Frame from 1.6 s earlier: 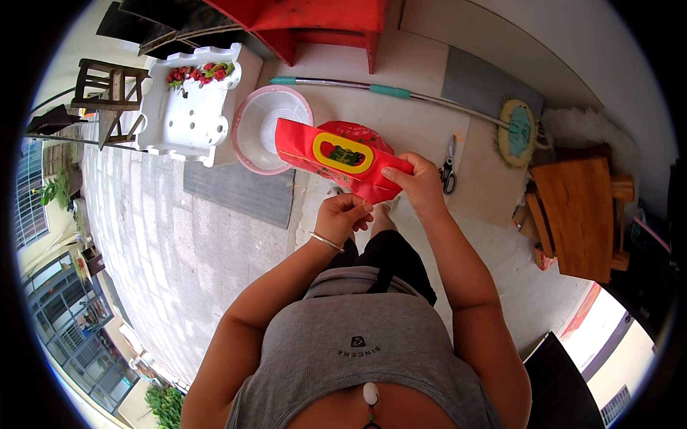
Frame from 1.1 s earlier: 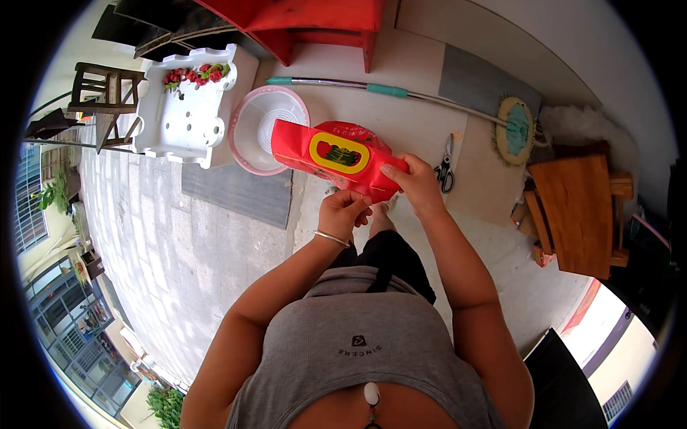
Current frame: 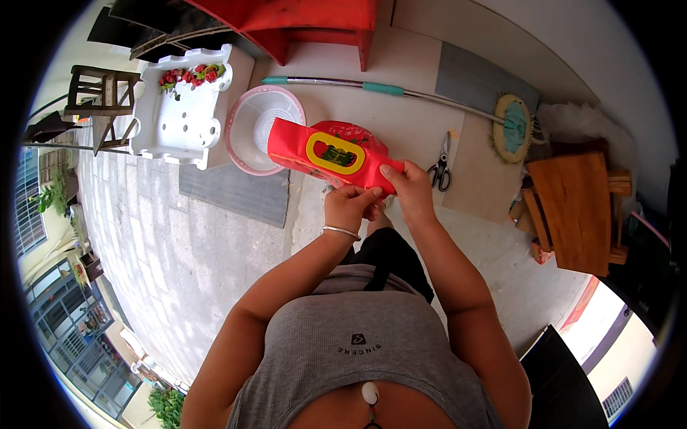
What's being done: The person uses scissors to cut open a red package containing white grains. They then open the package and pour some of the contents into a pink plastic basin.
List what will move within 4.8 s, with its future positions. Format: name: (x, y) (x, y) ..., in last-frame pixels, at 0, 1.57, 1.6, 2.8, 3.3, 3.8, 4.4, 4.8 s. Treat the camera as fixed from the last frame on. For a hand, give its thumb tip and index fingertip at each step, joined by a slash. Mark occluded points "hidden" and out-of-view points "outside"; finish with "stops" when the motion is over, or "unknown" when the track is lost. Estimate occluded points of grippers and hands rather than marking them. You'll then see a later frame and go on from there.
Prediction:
red rice bag with yellow handle: (337, 156) (335, 156) (335, 156) (320, 164) (320, 170) (326, 169) (325, 170) (330, 159)
left hand: (376, 190)/(374, 195) (356, 179)/(355, 185) (355, 176)/(356, 183) (284, 175)/(319, 173) (311, 187)/(321, 177) (322, 190)/(322, 177) (321, 197)/(322, 175) (332, 171)/(329, 152)
right hand: (384, 166)/(384, 167) (380, 169)/(381, 161) (379, 170)/(379, 160) (366, 214)/(360, 205) (363, 159)/(359, 147) (425, 163)/(421, 159) (438, 180)/(448, 181) (432, 175)/(432, 170)

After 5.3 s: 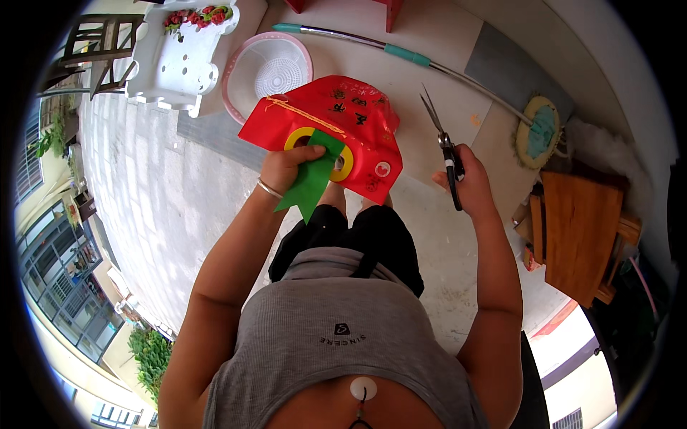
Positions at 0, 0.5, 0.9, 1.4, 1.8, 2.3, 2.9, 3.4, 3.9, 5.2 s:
black-handled scissors: (445, 144) (390, 164) (360, 153) (354, 147) (356, 141) (348, 143) (348, 149) (335, 146) (320, 138) (323, 134)
left hand: (319, 147)/(320, 126) (321, 154)/(324, 138) (324, 151)/(330, 135) (334, 148)/(342, 127) (336, 145)/(346, 123) (332, 147)/(341, 121) (328, 149)/(334, 125) (309, 135)/(313, 108) (310, 140)/(313, 117) (315, 132)/(321, 115)
right hand: (431, 172)/(449, 164) (401, 195)/(429, 164) (400, 181)/(420, 158) (406, 183)/(425, 159) (396, 184)/(428, 157) (389, 187)/(425, 163) (397, 185)/(421, 166) (389, 182)/(414, 160) (383, 171)/(403, 144) (381, 177)/(404, 155)

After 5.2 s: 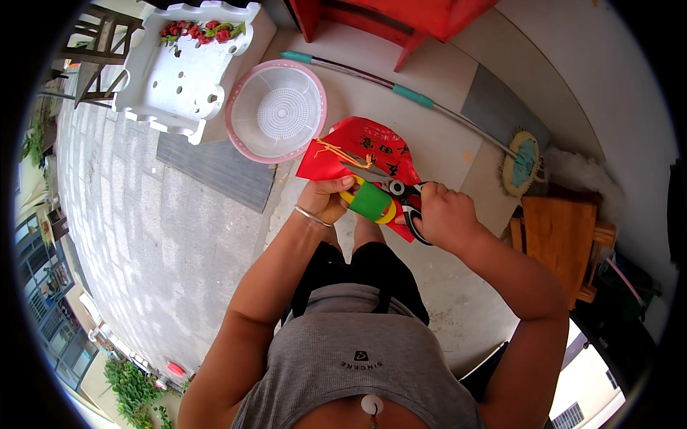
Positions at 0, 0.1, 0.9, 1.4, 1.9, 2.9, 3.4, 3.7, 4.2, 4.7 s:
black-handled scissors: (396, 188) (396, 188) (387, 183) (385, 183) (385, 183) (373, 175) (369, 172) (362, 171) (360, 170) (356, 167)
left hand: (352, 176)/(353, 158) (351, 176)/(353, 158) (335, 170)/(342, 151) (333, 166)/(342, 152) (333, 172)/(337, 151) (337, 175)/(333, 148) (309, 159)/(317, 157) stops
right hand: (408, 218)/(431, 199) (411, 219)/(430, 199) (397, 212)/(423, 188) (404, 214)/(422, 191) (398, 212)/(422, 188) (379, 213)/(412, 185) (372, 211)/(406, 181) (363, 212)/(401, 181) (365, 211)/(401, 186) (360, 206)/(396, 180)

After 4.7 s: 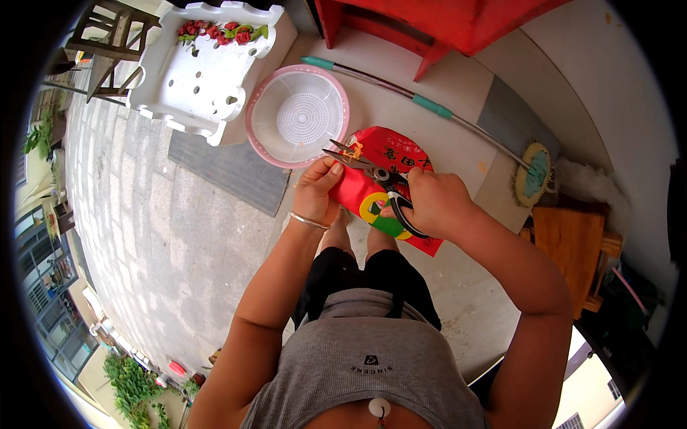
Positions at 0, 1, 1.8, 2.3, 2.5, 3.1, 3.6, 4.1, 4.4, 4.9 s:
red rice bag with yellow handle: (384, 182) (387, 186) (387, 186) (387, 186) (387, 186) (387, 186) (387, 186) (387, 186) (387, 186) (399, 182)
black-handled scissors: (382, 176) (382, 168) (437, 152) (472, 177) (464, 177) (463, 181) (457, 177) (462, 179) (461, 186) (461, 186)
pink-rimmed plastic basin: (298, 116) (298, 116) (298, 116) (298, 116) (298, 116) (293, 118) (276, 170) (302, 124) (299, 113) (299, 113)
left hand: (339, 164)/(344, 159) (306, 96)/(364, 110) (341, 99)/(356, 137) (281, 223)/(277, 233) (276, 269)/(257, 261) (282, 161)/(282, 161) (258, 215)/(257, 213) (283, 168)/(286, 167) (308, 171)/(311, 175) (349, 177)/(344, 161)
right hand: (386, 214)/(421, 190) (388, 212)/(421, 190) (443, 206)/(460, 203) (459, 195)/(472, 204) (451, 194)/(459, 195) (460, 197)/(465, 191) (451, 191)/(456, 197) (453, 195)/(451, 196) (458, 171)/(458, 155) (396, 171)/(386, 160)

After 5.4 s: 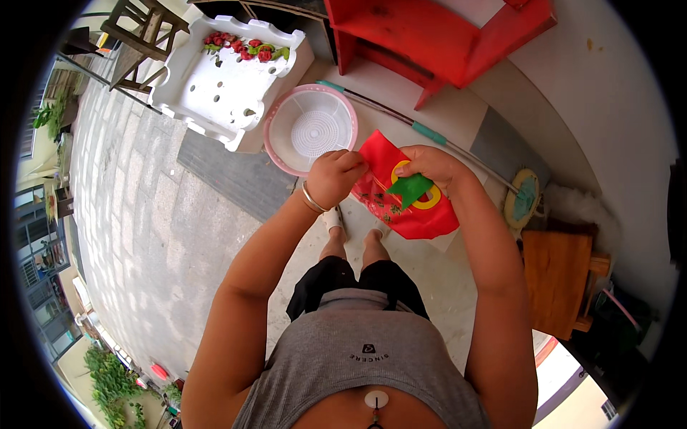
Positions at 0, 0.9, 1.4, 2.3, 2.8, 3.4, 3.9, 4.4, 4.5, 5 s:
left hand: (357, 174)/(365, 167) (370, 193)/(378, 186) (379, 204)/(390, 196) (395, 206)/(403, 199) (400, 213)/(410, 209) (319, 251)/(315, 239) (368, 184)/(368, 189) (360, 177)/(361, 181) (357, 176)/(358, 180) (341, 185)/(341, 187)

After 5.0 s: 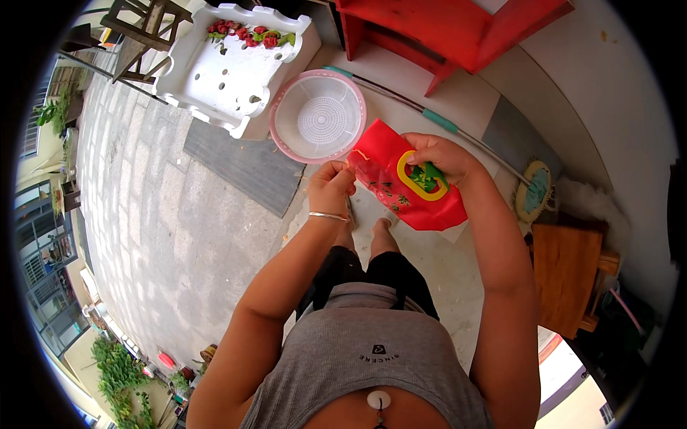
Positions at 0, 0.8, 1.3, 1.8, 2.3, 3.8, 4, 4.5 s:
red rice bag with yellow handle: (406, 180) (407, 180) (406, 182) (406, 180) (408, 180) (412, 189) (420, 189) (428, 189)
black-handled scissors: hidden hidden hidden hidden (465, 218) (454, 190) (455, 192) (479, 214)
left hand: (348, 172)/(348, 174) (357, 156)/(357, 160) (357, 164)/(358, 168) (336, 205)/(333, 207) (305, 261)/(296, 257) (418, 234)/(418, 221) (420, 225)/(419, 219) (422, 217)/(419, 230)
right hand: (411, 162)/(387, 148) (397, 155)/(376, 143) (397, 156)/(375, 144) (402, 149)/(385, 143) (461, 146)/(439, 157) (442, 202)/(451, 205) (443, 201)/(449, 205) (459, 229)/(455, 226)

